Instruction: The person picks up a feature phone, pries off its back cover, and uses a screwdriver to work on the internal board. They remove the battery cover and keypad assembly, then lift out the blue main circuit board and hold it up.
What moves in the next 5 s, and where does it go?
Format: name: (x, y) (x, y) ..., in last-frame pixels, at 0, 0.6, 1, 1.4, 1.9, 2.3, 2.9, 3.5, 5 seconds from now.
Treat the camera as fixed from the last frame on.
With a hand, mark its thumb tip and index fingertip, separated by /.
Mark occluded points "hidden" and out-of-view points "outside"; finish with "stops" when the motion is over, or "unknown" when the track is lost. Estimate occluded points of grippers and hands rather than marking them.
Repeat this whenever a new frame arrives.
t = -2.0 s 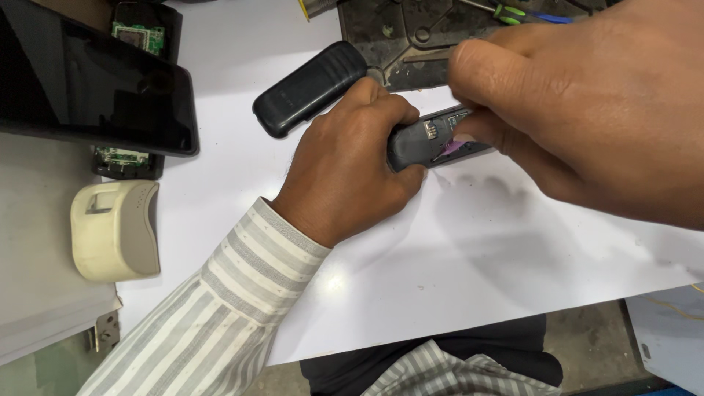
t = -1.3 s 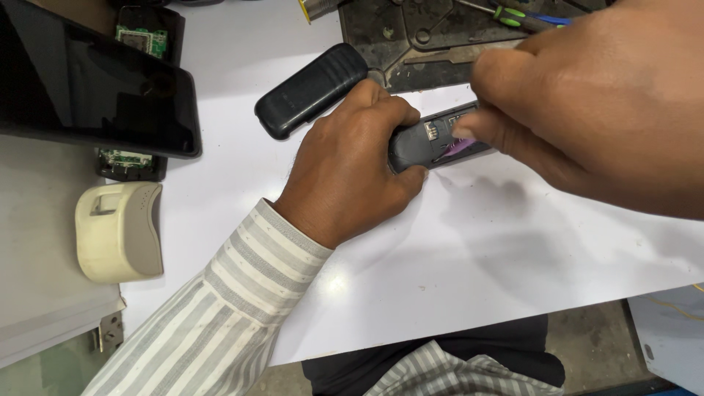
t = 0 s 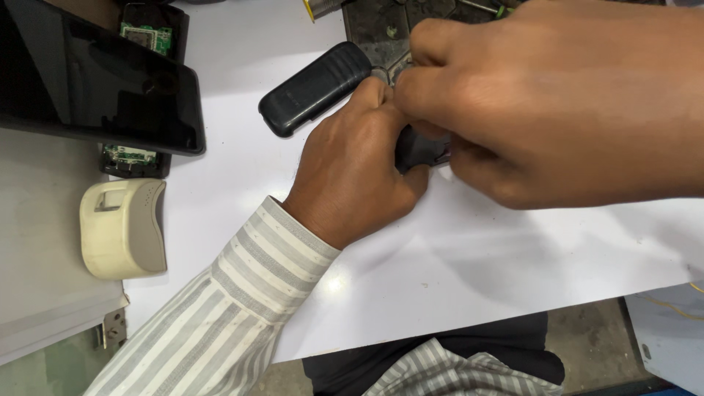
black feature phone with blue circuit board: (425, 147) (442, 144) (440, 141) (442, 144) (445, 142) (435, 147) (438, 145) (443, 142) (445, 137)
grey inner phone housing: (422, 147) (430, 152) (430, 147) (432, 150) (431, 149) (430, 151) (431, 150) (432, 150) (445, 137)
purple precision screwdriver: hidden (487, 106) (494, 107) (491, 114) (474, 124) (481, 122) (489, 121) (488, 123) (554, 74)
left hand: (418, 171)/(410, 134) (464, 160)/(466, 132) (471, 155)/(465, 136) (460, 162)/(462, 137) (468, 165)/(447, 149) (460, 172)/(445, 145) (467, 168)/(458, 137) (460, 167)/(448, 142) (411, 168)/(428, 102)
right hand: (472, 144)/(448, 121) (474, 114)/(503, 80) (500, 126)/(485, 83) (495, 120)/(480, 99) (483, 136)/(503, 95) (474, 137)/(476, 106) (479, 138)/(479, 99) (482, 135)/(486, 96) (604, 32)/(544, 52)

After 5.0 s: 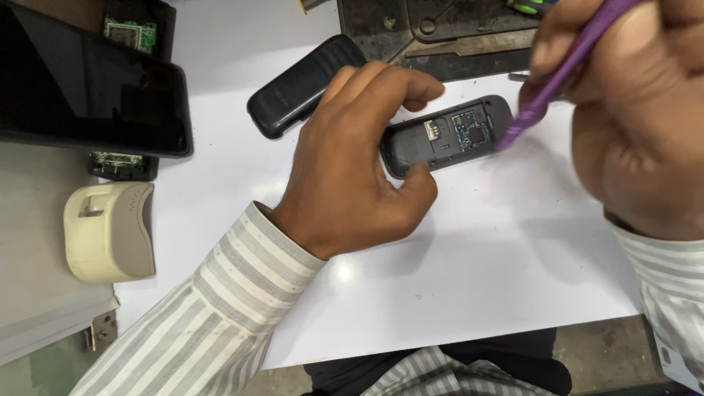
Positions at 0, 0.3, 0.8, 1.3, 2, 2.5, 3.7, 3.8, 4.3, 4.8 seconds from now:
black feature phone with blue circuit board: (447, 136) (451, 141) (440, 130) (449, 121) (429, 84) (433, 112) (349, 68) stops
grey inner phone housing: (447, 136) (451, 141) hidden hidden hidden (437, 112) (349, 68) stops
purple precision screwdriver: (567, 68) (559, 64) (514, 102) (520, 74) (488, 124) (539, 76) (473, 103) (486, 91) (479, 100) (472, 103)
left hand: (412, 168)/(428, 99) (420, 171)/(415, 103) (418, 126)/(395, 91) (390, 123)/(372, 60) (396, 66)/(395, 52) (417, 106)/(446, 70) (308, 40)/(378, 67) (309, 41)/(377, 66) (317, 42)/(383, 62) (317, 39)/(377, 61)
right hand: (624, 21)/(556, 43) (493, 98)/(507, 57) (479, 129)/(466, 103) (494, 99)/(481, 106) (440, 154)/(478, 115) (491, 98)/(499, 88) (469, 112)/(451, 95) (483, 106)/(460, 90) (471, 114)/(455, 92) (464, 118)/(468, 99)

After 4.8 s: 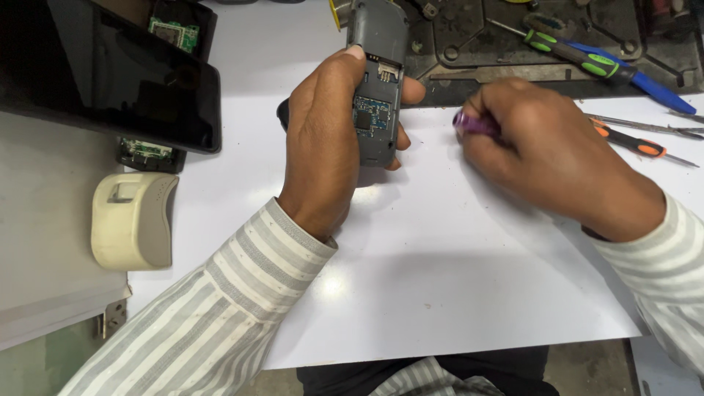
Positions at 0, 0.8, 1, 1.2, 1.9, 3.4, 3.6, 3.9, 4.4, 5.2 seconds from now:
black feature phone with blue circuit board: (376, 84) (385, 86) (385, 89) (410, 104) (434, 123) (456, 134) (447, 130) (455, 135) (449, 134) (447, 136)
grey inner phone housing: (376, 84) (385, 86) (385, 89) (410, 104) (434, 123) (454, 138) (443, 135) (443, 140) hidden hidden
purple precision screwdriver: (481, 126) (497, 63) (497, 63) (517, 60) hidden (524, 93) stops
left hand: (347, 55)/(398, 80) (360, 56)/(403, 76) (361, 63)/(403, 79) (389, 77)/(427, 90) (398, 99)/(454, 96) (434, 125)/(433, 70) (419, 118)/(428, 58) (403, 103)/(425, 45) (399, 99)/(422, 40) (400, 103)/(422, 46)
right hand: (472, 140)/(477, 123) (475, 78)/(477, 59) (481, 78)/(487, 61) (491, 65)/(497, 54) (484, 141)/(461, 118) (466, 177)/(462, 116) (478, 157)/(454, 111) (488, 119)/(440, 135) (483, 119)/(438, 142) (478, 119)/(427, 147)

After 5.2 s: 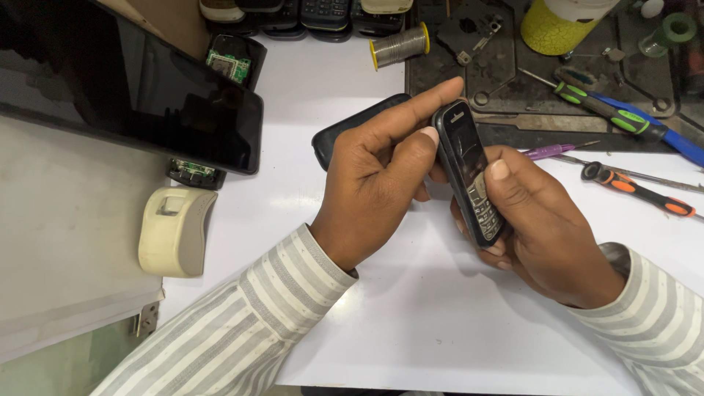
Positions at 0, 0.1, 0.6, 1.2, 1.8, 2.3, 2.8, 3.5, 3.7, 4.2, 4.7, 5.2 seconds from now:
black feature phone with blue circuit board: (470, 174) (469, 174) (484, 167) (496, 160) (520, 167) (530, 189) (534, 206) (489, 141) (484, 146) (479, 155) (473, 163) (481, 163)
grey inner phone housing: hidden hidden hidden (484, 159) (498, 169) hidden hidden (470, 141) (468, 146) hidden hidden hidden
left hand: (427, 139)/(452, 88) (428, 142)/(457, 89) (475, 202)/(467, 71) (478, 222)/(474, 86) (494, 214)/(507, 127) (483, 216)/(515, 174) (500, 238)/(514, 213) (465, 183)/(433, 53) (469, 189)/(452, 41) (459, 172)/(455, 70) (429, 126)/(447, 87) (426, 119)/(461, 88)
right hand: (502, 160)/(449, 179) (502, 162)/(451, 177) (514, 156)/(465, 175) (525, 147)/(479, 179) (562, 108)/(514, 137) (577, 110)/(542, 140) (582, 115)/(550, 149) (483, 210)/(497, 102) (466, 223)/(495, 107) (462, 222)/(485, 116) (454, 233)/(476, 121) (470, 216)/(475, 124)

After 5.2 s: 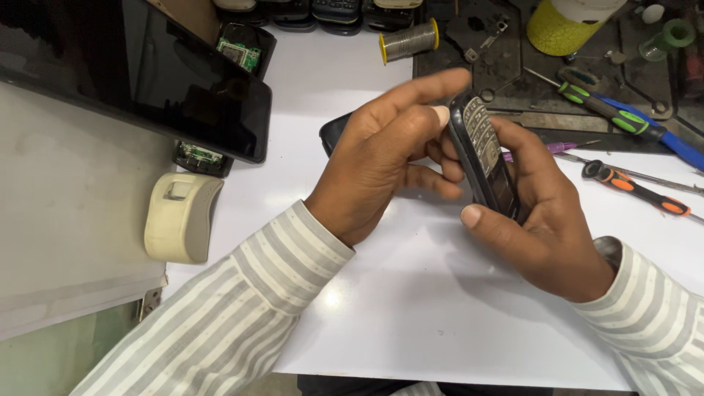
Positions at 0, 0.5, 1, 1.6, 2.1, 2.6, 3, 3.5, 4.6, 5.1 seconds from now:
black feature phone with blue circuit board: (484, 160) (479, 165) (485, 152) (453, 119) (458, 125) (483, 104) (509, 92) (514, 88) (459, 176) (468, 164)
grey inner phone housing: hidden hidden (479, 157) (448, 121) (453, 127) (438, 125) (406, 135) (335, 42) (328, 97) (328, 97)
left hand: (432, 115)/(466, 86) (426, 116)/(471, 106) (482, 138)/(475, 92) (465, 126)/(433, 50) (471, 131)/(461, 60) (456, 118)/(434, 64) (407, 100)/(422, 99) (332, 50)/(314, 10) (451, 151)/(454, 166) (447, 143)/(453, 146)
right hand: (471, 213)/(478, 122) (469, 223)/(476, 130) (489, 201)/(476, 159) (497, 174)/(471, 147) (502, 174)/(470, 161) (535, 149)/(480, 149) (589, 116)/(494, 133) (598, 105)/(507, 122) (522, 127)/(491, 145) (512, 148)/(487, 139)

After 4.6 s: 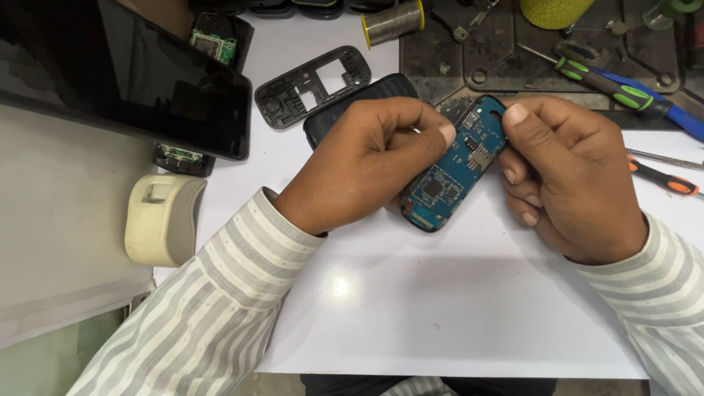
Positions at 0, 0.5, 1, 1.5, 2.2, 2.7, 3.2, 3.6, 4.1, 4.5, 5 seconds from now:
black feature phone with blue circuit board: (454, 163) (463, 149) (465, 145) (458, 153) (448, 109) (449, 114) (445, 111) (442, 111) (447, 116) (455, 139) (461, 138)
left hand: (445, 137)/(449, 152) (439, 129)/(447, 132) (446, 144)/(452, 129) (450, 126)/(445, 115) (431, 91)/(420, 81) (447, 132)/(454, 105) (442, 131)/(445, 95) (439, 130)/(440, 87) (437, 153)/(426, 27) (452, 176)/(451, 63) (458, 174)/(456, 76)
right hand: (519, 108)/(488, 128) (509, 131)/(483, 123) (490, 148)/(472, 134) (489, 153)/(462, 140) (487, 178)/(464, 136) (506, 176)/(464, 141) (493, 175)/(461, 135) (483, 177)/(457, 135) (524, 149)/(479, 128) (532, 132)/(489, 139) (535, 118)/(507, 147)

